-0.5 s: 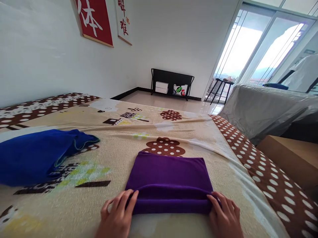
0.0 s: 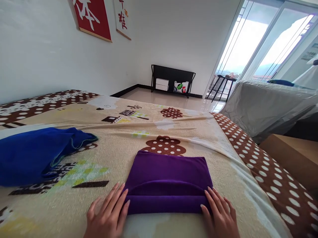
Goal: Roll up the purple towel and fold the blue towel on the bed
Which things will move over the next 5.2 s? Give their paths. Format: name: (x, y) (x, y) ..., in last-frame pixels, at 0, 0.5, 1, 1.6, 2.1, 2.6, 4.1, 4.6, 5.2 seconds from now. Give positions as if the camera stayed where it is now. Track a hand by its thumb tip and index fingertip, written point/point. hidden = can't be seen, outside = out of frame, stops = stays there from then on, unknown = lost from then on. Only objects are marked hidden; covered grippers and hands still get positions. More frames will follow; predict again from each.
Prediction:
left hand: (127, 204)/(131, 188) (126, 203)/(131, 191) (140, 154)/(141, 153) (137, 155)/(137, 155) (139, 150)/(137, 148) (163, 170)/(167, 156) (121, 202)/(128, 197) (142, 195)/(145, 177) (147, 182)/(150, 169)
right hand: (201, 208)/(203, 192) (213, 205)/(212, 192) (199, 158)/(202, 158) (199, 156)/(201, 155) (199, 153)/(202, 150) (176, 171)/(175, 155) (213, 202)/(205, 194) (196, 199)/(198, 180) (194, 184)/(192, 173)

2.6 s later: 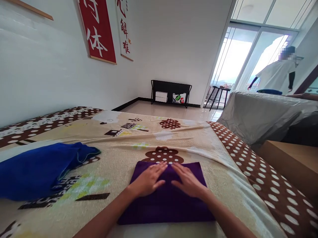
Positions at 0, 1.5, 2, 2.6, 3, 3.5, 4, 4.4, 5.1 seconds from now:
purple towel: (167, 197) (166, 194) (166, 192) (167, 191) (167, 191) (166, 192) (166, 203) (166, 199) (167, 199)
left hand: (161, 180)/(165, 166) (121, 214)/(128, 209) (142, 206)/(144, 187) (146, 193)/(149, 180) (149, 181)/(149, 168) (130, 215)/(142, 200) (129, 205)/(139, 199) (159, 206)/(160, 188) (135, 204)/(138, 187)
right hand: (174, 181)/(173, 165) (210, 213)/(202, 204) (194, 210)/(194, 189) (191, 194)/(190, 183) (188, 182)/(187, 172) (204, 215)/(196, 201) (203, 209)/(196, 207) (182, 203)/(180, 188) (199, 204)/(198, 186)

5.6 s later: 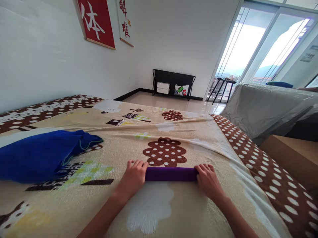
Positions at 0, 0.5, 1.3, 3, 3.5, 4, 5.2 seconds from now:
purple towel: (170, 174) (170, 169) (189, 159) (244, 107) (231, 143) hidden (232, 144)
blue towel: (43, 151) (43, 151) (43, 151) (43, 151) hidden hidden (179, 171)
left hand: (144, 170)/(151, 167) (146, 175)/(149, 161) (154, 197)/(158, 182) (138, 158)/(138, 150) unknown
right hand: (199, 173)/(191, 168) (194, 176)/(192, 162) (215, 148)/(209, 132) (264, 88)/(261, 85) (242, 164)/(233, 160) unknown

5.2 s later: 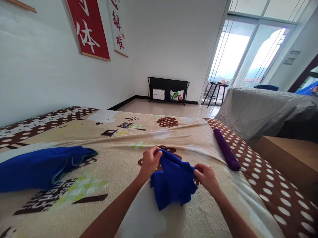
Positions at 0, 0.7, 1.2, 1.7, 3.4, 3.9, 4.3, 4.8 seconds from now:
blue towel: (173, 181) (165, 193) (164, 199) (160, 196) hidden hidden (159, 193) (159, 193)
left hand: (164, 150)/(164, 153) (128, 216)/(126, 211) (99, 178)/(98, 172) unknown
right hand: (191, 170)/(194, 174) (209, 204)/(211, 205) (218, 166)/(215, 167) (211, 159)/(212, 156) unknown

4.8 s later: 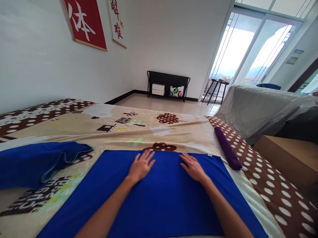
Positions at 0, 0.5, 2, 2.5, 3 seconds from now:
left hand: (152, 162)/(153, 153) (117, 158)/(114, 150) unknown
right hand: (183, 165)/(182, 156) (210, 161)/(212, 154) (253, 225)/(245, 204) (168, 206)/(165, 187) (231, 212)/(230, 195)

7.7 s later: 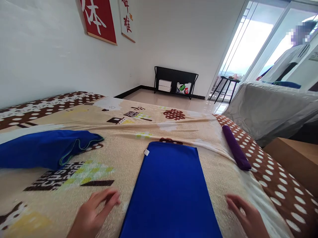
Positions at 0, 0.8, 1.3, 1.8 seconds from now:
blue towel: (171, 189) (172, 181) (171, 179) (170, 182)
left hand: (120, 195)/(120, 197) (153, 143)/(151, 140) (153, 142)/(151, 138) (158, 152)/(158, 144)
right hand: (224, 203)/(223, 200) (194, 146)/(196, 144) (193, 145)/(195, 143) (185, 155)/(187, 147)

